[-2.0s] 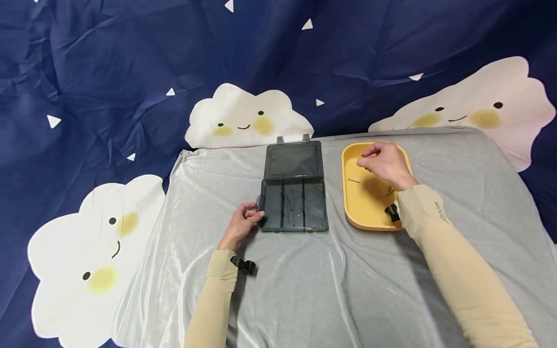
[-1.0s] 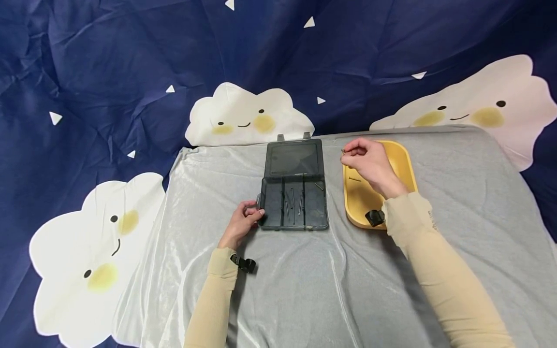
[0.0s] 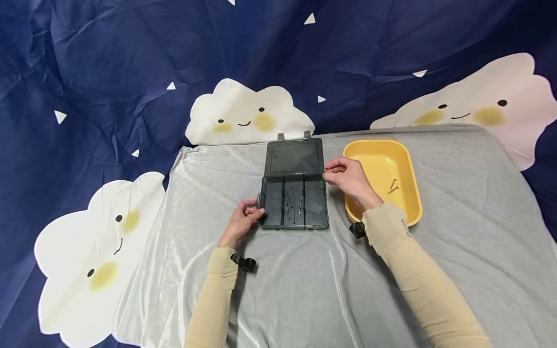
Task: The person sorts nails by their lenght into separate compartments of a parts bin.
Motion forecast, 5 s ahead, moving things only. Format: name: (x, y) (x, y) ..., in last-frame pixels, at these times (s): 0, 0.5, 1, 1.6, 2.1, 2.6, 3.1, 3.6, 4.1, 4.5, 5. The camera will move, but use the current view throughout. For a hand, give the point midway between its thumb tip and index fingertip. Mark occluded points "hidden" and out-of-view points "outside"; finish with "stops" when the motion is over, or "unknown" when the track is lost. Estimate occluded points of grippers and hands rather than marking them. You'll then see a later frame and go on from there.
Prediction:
short brass nail: (326, 171) (322, 180) (320, 184) stops
right hand: (331, 172) (328, 181) (328, 182) (334, 177) (348, 166) (365, 158) (361, 173) (357, 180) (362, 184) (366, 190) (366, 193)

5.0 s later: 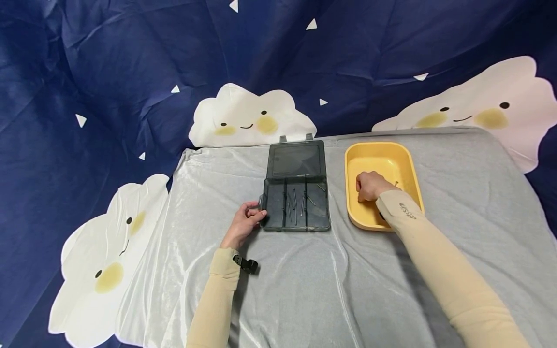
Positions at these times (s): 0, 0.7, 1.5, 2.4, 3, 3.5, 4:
short brass nail: hidden hidden (363, 191) (364, 173) (365, 168) (360, 165) (346, 170)
right hand: (368, 195) (368, 195) (370, 190) (369, 175) (370, 170) (365, 168) (350, 172)

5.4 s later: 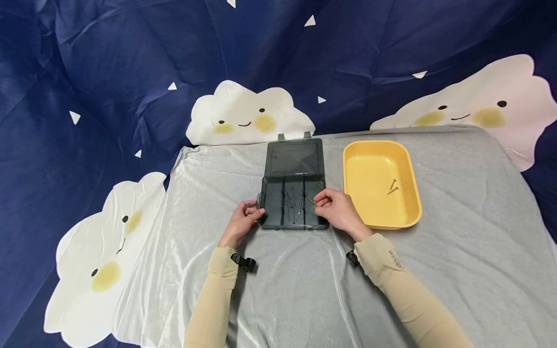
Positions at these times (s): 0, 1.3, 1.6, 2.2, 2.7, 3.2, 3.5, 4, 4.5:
short brass nail: (316, 205) (311, 218) stops
right hand: (322, 205) (342, 183) (356, 171) (385, 173) (390, 183) (392, 184) (393, 182) (386, 181) (384, 182)

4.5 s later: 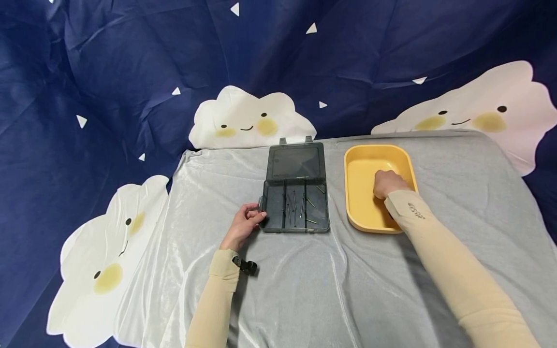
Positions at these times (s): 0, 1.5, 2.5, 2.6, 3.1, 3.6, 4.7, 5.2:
short brass nail: hidden hidden (382, 172) (383, 170) (384, 162) (379, 158) (331, 189) (323, 196)
right hand: (385, 186) (386, 187) (386, 174) (387, 172) (389, 165) (384, 161) (338, 189) (329, 198)

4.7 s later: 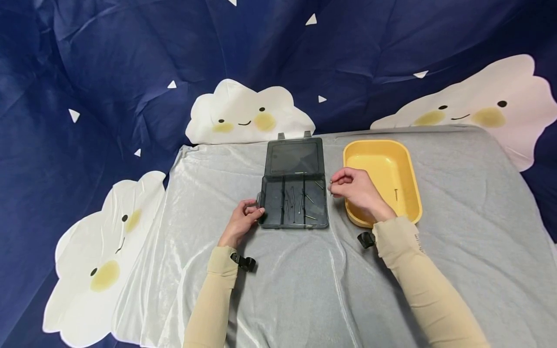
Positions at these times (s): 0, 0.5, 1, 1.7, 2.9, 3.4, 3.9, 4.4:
short brass nail: (331, 185) (322, 192) (320, 199) (311, 202) stops
right hand: (337, 185) (328, 194) (327, 199) (338, 192) (386, 191) (388, 200) stops

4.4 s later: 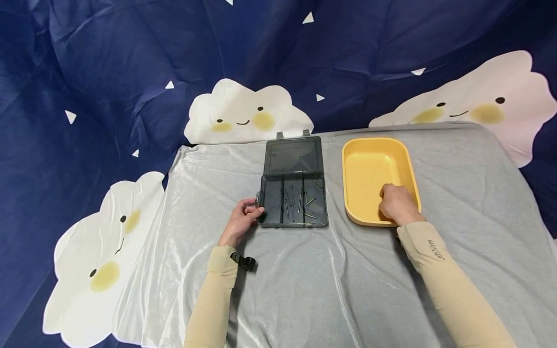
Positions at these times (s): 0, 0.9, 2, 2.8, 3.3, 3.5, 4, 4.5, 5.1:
short brass nail: hidden hidden (378, 197) (371, 185) (360, 180) (352, 180) (332, 188) (321, 199) (319, 202)
right hand: (390, 200) (384, 207) (385, 199) (375, 187) (365, 181) (357, 182) (338, 189) (328, 199) (327, 202)

